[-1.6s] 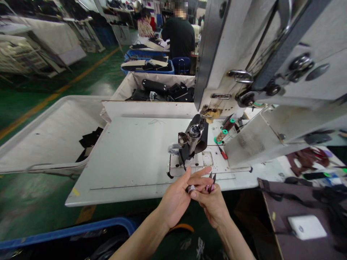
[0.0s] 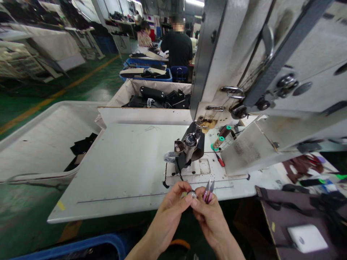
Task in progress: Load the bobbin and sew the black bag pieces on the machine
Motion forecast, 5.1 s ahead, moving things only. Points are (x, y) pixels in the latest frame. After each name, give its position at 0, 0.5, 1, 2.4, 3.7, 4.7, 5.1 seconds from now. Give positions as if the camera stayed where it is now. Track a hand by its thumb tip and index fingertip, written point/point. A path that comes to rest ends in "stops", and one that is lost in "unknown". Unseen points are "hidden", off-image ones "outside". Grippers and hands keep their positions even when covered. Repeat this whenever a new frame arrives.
pink-handled thread snips: (208, 193) (218, 190) (223, 194) (218, 175) (177, 179) (197, 172) (209, 170)
metal bobbin case: (192, 195) (188, 193) (187, 187) (192, 195) (161, 182) (181, 166) (189, 160)
left hand: (190, 194)/(193, 191) (187, 189)/(189, 193) (186, 186)/(189, 183) (192, 199)/(198, 191) (159, 182)/(165, 179) (179, 173)/(183, 174) (185, 163)/(190, 160)
right hand: (192, 201)/(197, 199) (198, 191)/(202, 199) (198, 198)/(204, 203) (196, 174)/(201, 181) (169, 182)/(169, 177) (187, 172)/(190, 159) (190, 167)/(203, 163)

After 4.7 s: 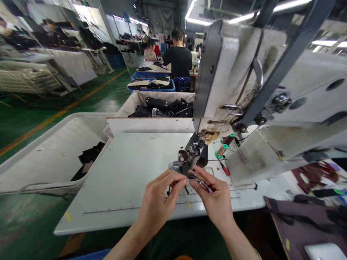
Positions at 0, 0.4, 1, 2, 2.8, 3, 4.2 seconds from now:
pink-handled thread snips: (202, 183) (214, 180) (205, 165) hidden (224, 163) (223, 159) (220, 159)
metal bobbin case: (186, 177) (194, 171) hidden (193, 148) stops
left hand: (184, 184)/(188, 184) (190, 174)/(194, 170) (193, 145)/(195, 146) (189, 144)/(191, 145) (198, 165)/(195, 171) (202, 175)/(200, 181) (209, 179)/(205, 183)
right hand: (192, 182)/(194, 168) (194, 177)/(207, 173) (205, 158)/(197, 152) (202, 156)/(195, 147) (213, 161)/(211, 161) (211, 157)/(210, 154) (210, 158)/(208, 152)

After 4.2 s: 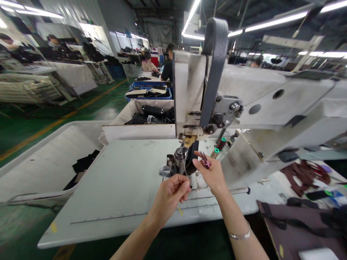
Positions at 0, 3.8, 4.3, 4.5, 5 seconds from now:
left hand: (191, 181)/(190, 186) (203, 163)/(205, 167) (220, 172)/(225, 173) (234, 192)/(236, 194) (232, 206)/(238, 208)

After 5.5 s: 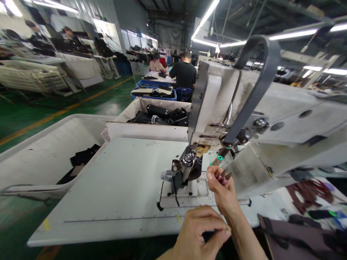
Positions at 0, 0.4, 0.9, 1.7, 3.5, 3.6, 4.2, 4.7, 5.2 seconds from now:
pink-handled thread snips: (224, 178) (218, 165) (240, 188) (229, 191) (251, 201) stops
black bag with wrapped handle: (192, 169) (192, 169) (192, 169) (192, 169) hidden (172, 171) (155, 185) (148, 175) (170, 171)
left hand: (230, 234)/(234, 236) (229, 231)/(233, 235) (226, 228)/(229, 229) (226, 225)/(228, 229) unknown
right hand: (209, 171)/(207, 174) (205, 161)/(200, 166) (224, 182)/(223, 186) (220, 188)/(220, 198) (215, 209)/(217, 204) (199, 209)/(199, 201) (182, 193)/(187, 179) (178, 188)/(176, 175) (202, 174)/(194, 170)

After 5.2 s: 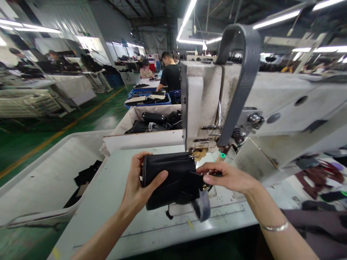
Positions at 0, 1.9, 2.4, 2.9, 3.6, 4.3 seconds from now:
black bag with wrapped handle: (171, 180) (189, 194) (197, 203) (172, 216) (156, 183) (156, 181)
left hand: (164, 169)/(152, 158) (188, 166)/(193, 161) (189, 162)/(191, 160) (195, 181)/(193, 159) (174, 182)/(194, 169) (176, 179)/(193, 167)

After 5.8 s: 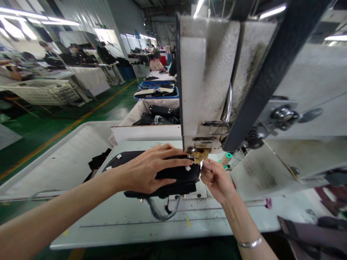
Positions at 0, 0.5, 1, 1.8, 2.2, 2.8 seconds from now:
right hand: (205, 162)/(212, 173) (204, 163)/(212, 169) (201, 166)/(208, 167) (200, 165)/(204, 167) (205, 170)/(208, 173) (204, 177)/(205, 182)

